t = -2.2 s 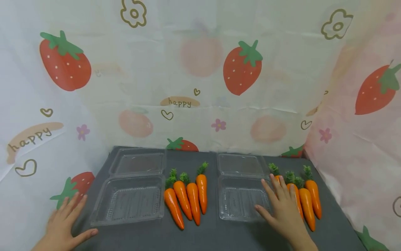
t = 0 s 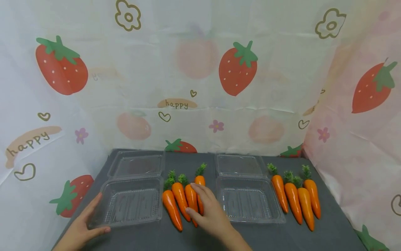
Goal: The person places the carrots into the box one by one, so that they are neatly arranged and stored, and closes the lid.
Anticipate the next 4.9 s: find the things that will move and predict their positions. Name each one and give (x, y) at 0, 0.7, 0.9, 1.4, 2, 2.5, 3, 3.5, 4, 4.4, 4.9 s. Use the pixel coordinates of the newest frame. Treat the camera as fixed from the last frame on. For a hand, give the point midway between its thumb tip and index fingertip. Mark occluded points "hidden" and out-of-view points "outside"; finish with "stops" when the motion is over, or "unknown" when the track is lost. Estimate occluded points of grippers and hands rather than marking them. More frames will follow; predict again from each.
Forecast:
orange toy carrot: (171, 207) (171, 207) (171, 207) (171, 207) (167, 205) (167, 205) (171, 205) (175, 200) (170, 190) (161, 185) (141, 188)
right hand: (186, 191) (174, 199) (172, 201) (170, 203) (167, 205) (168, 204) (174, 203) (177, 200) (174, 192) (167, 185) (149, 187)

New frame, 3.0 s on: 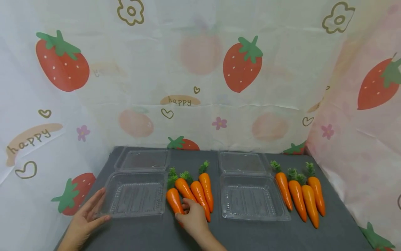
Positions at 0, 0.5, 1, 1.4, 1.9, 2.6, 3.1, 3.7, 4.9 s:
orange toy carrot: (175, 203) (179, 198) (174, 189) (165, 183) (144, 186) (129, 199) (129, 205) (128, 207) (130, 208)
right hand: (178, 201) (181, 198) (178, 190) (171, 183) (153, 185) (140, 195) (140, 199) (140, 201) (144, 196)

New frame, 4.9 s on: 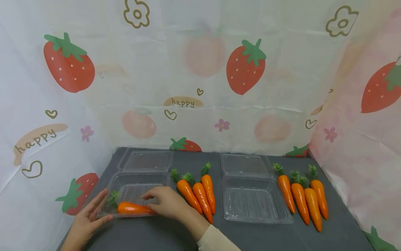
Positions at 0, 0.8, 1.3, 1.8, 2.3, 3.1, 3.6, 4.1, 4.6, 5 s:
orange toy carrot: (188, 194) (188, 194) (188, 194) (188, 194) (184, 192) (179, 193) (180, 192) (181, 191) (184, 189) (182, 186)
right hand: (147, 196) (161, 192) (175, 188) (183, 187) (183, 187) (182, 187) (182, 187) (184, 185) (187, 183) (185, 181)

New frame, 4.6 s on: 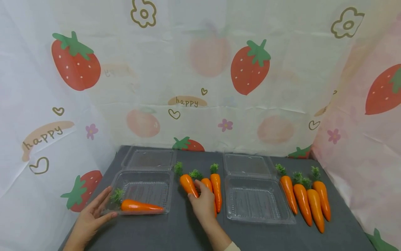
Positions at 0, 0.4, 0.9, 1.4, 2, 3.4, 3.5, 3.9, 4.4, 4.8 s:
orange toy carrot: (190, 187) (188, 184) (181, 180) (170, 178) (158, 179) (144, 190) (144, 191) (141, 193) stops
right hand: (190, 182) (188, 180) (182, 177) (173, 175) (162, 175) (149, 185) (148, 186) (145, 187) stops

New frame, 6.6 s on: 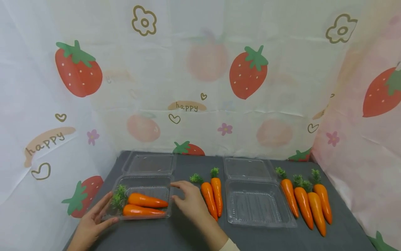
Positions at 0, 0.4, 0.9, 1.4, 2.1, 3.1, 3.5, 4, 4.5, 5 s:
orange toy carrot: (209, 199) (209, 199) (209, 199) (209, 199) (204, 193) (198, 193) (198, 192) (197, 189) (199, 184) (193, 181)
right hand: (171, 185) (184, 184) (193, 183) (199, 186) (200, 187) (197, 189) (198, 188) (197, 185) (198, 181) (193, 177)

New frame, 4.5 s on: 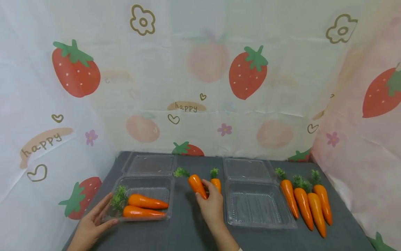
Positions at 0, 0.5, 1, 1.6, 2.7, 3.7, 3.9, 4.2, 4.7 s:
orange toy carrot: (198, 187) (193, 184) (186, 181) (177, 180) (155, 179) (150, 184) (150, 185) (147, 186) (146, 187)
right hand: (197, 182) (193, 178) (187, 177) (177, 175) (157, 176) (152, 179) (151, 180) (149, 181) (148, 182)

